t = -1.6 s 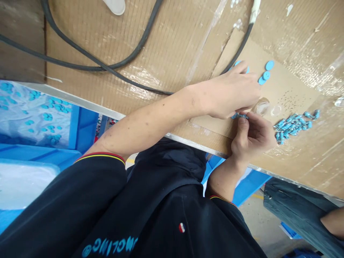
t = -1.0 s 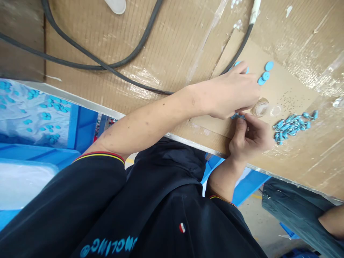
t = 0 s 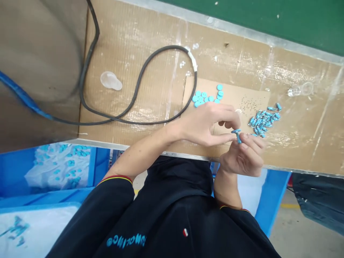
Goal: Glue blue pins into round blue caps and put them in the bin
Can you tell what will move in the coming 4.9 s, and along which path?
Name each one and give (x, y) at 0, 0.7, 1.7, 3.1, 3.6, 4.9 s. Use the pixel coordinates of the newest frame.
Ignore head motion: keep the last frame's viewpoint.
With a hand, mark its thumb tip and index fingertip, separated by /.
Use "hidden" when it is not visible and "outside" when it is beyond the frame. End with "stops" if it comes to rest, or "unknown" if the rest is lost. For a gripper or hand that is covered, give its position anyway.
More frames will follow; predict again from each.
blue pin: (239, 139) (238, 148) (237, 147) (239, 143) (235, 137) hidden
round blue cap: (236, 132) (243, 139) (243, 140) (242, 139) (229, 143) hidden
left hand: (231, 132)/(232, 134) (241, 142)/(239, 142) (243, 144)/(241, 141) (238, 156)/(239, 143) (234, 161)/(221, 141) (212, 157)/(217, 157)
right hand: (232, 142)/(236, 146) (238, 142)/(263, 144) (236, 142)/(268, 150) (234, 145)/(267, 145) (223, 141)/(243, 146) unknown

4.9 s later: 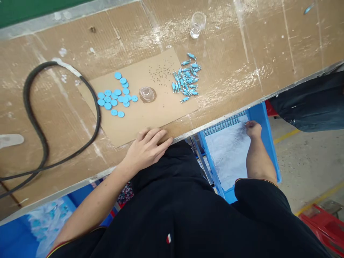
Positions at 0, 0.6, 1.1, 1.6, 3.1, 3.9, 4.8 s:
blue pin: hidden hidden hidden hidden (157, 10) hidden (163, 91)
left hand: (165, 144)/(169, 141) (165, 143)/(169, 140) (165, 143)/(169, 140) (165, 150)/(166, 145) (115, 115)/(120, 115) (134, 118)/(138, 117) (136, 118)/(138, 118)

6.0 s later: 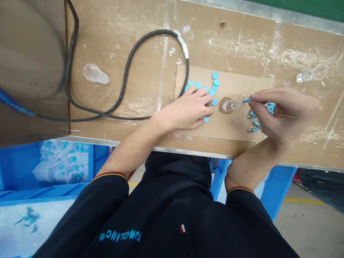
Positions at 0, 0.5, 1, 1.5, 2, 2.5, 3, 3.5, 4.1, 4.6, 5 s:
blue pin: (247, 100) (239, 103) (239, 103) (241, 103) (254, 123) (258, 130) (253, 136) (231, 129) (210, 123) stops
left hand: (202, 116)/(203, 119) (202, 117)/(206, 118) (202, 117)/(208, 118) (202, 117)/(207, 120) (202, 117)/(204, 123) (200, 118)/(202, 122) (200, 118)/(202, 122) (198, 115)/(198, 121) (203, 111)/(203, 117) (204, 111)/(204, 115) (208, 112)/(206, 116)
right hand: (248, 100)/(246, 101) (243, 102)/(241, 103) (244, 102)/(238, 105) (246, 102)/(243, 103) (253, 130)/(264, 124) (253, 136)/(265, 130) (246, 140)/(254, 133) (233, 132)/(237, 127) (212, 126)/(213, 123) stops

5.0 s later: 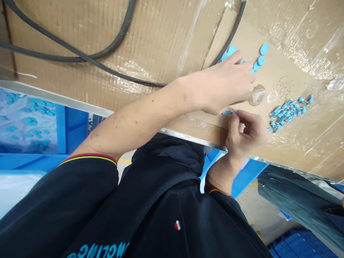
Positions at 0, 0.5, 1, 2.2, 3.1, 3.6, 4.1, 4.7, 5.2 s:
blue pin: (231, 111) (230, 111) (229, 111) (228, 112) (267, 130) (271, 133) (270, 129) (263, 119) (299, 140)
round blue cap: (226, 113) (225, 113) (225, 113) (225, 113) (255, 120) (261, 122) (259, 118) (258, 110) (286, 121)
left hand: (235, 99)/(227, 102) (232, 99)/(224, 104) (230, 95)/(221, 106) (229, 94)/(224, 104) (244, 113)/(246, 118) (271, 123)/(265, 128) (264, 121)/(261, 125) (267, 114)/(261, 119) (337, 140)/(286, 130)
right hand: (235, 116)/(233, 114) (236, 115)/(232, 114) (235, 115)/(230, 116) (235, 117)/(228, 120) (256, 133)/(269, 139) (260, 134)/(270, 144) (262, 132)/(269, 140) (251, 122)/(248, 127) (292, 137)/outside

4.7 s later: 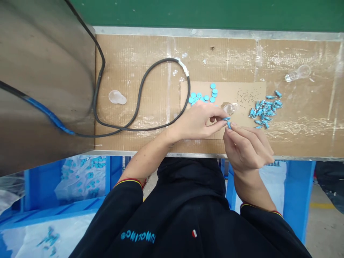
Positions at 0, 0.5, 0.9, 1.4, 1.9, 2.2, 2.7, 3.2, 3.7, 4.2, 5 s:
blue pin: (229, 125) (237, 133) (236, 135) (232, 127) (235, 122) (238, 121) (248, 126) (242, 128) (236, 137) (236, 136) (237, 140)
round blue cap: (227, 119) (237, 123) (239, 125) (233, 120) (234, 120) (234, 123) (240, 134) (236, 138) (234, 146) (233, 146) (233, 149)
left hand: (225, 122)/(228, 125) (241, 127)/(236, 128) (237, 133)/(231, 129) (238, 132)/(221, 125) (244, 123)/(222, 127) (247, 126)/(221, 130) (242, 145)/(256, 123) (239, 148)/(254, 125) (223, 166)/(237, 130) (227, 165)/(239, 130) (226, 174)/(242, 137)
right hand: (224, 129)/(225, 133) (235, 132)/(270, 127) (239, 129)/(274, 117) (233, 124)/(255, 118) (238, 123)/(247, 113) (237, 125)/(247, 113) (242, 132)/(246, 126) (239, 138)/(247, 138) (222, 145)/(233, 141) (220, 148)/(232, 144) (224, 143)/(229, 149)

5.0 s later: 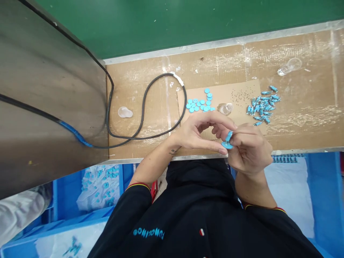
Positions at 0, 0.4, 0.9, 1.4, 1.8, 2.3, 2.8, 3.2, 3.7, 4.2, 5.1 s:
blue pin: (229, 136) (230, 134) (231, 136) (234, 133) (236, 123) (236, 126) (239, 131) (240, 134) (238, 135) (239, 137) (262, 139)
round blue cap: (227, 145) (228, 143) (228, 145) (230, 143) (234, 132) (234, 136) (233, 139) (231, 142) (235, 145) (235, 146) (259, 143)
left hand: (221, 168)/(233, 133) (221, 167)/(234, 132) (224, 166)/(240, 134) (231, 159)/(238, 124) (235, 139)/(231, 133) (234, 143)/(228, 137) (231, 143)/(229, 140) (232, 147)/(227, 143) (232, 151)/(231, 146) (232, 150)/(231, 148) (228, 146)/(234, 137)
right hand: (219, 141)/(223, 145) (222, 141)/(225, 145) (221, 142)/(226, 147) (225, 141)/(229, 144) (230, 128)/(230, 134) (226, 134)/(250, 147) (223, 138)/(257, 154) (225, 141)/(248, 160) (225, 145)/(249, 156) (225, 142)/(251, 160) (263, 149)/(255, 149)

